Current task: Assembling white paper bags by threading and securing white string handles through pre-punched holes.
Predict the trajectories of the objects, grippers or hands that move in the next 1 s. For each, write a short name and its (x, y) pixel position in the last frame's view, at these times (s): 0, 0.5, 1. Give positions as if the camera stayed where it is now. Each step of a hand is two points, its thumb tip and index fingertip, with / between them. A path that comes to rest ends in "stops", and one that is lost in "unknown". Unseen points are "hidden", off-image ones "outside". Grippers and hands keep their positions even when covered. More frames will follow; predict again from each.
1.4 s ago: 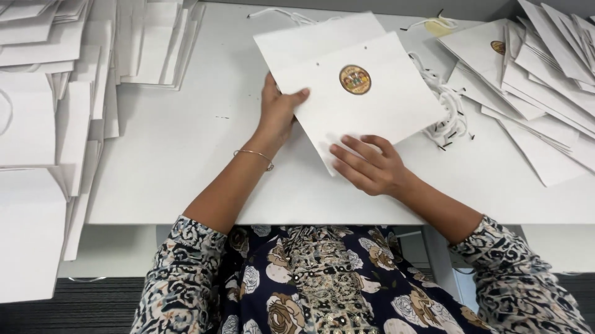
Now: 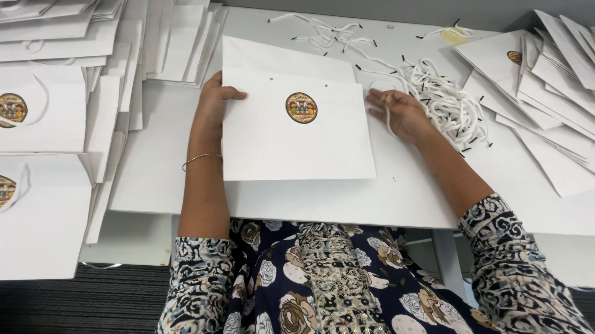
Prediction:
white paper bag with round logo: (296, 114) (329, 126) (331, 122)
white string handle: (389, 115) (411, 111) (324, 182)
left hand: (246, 96)/(238, 73) (299, 122)/(267, 81) (314, 143)/(289, 81)
right hand: (386, 98)/(383, 99) (407, 80)/(403, 79) (310, 163)/(301, 161)

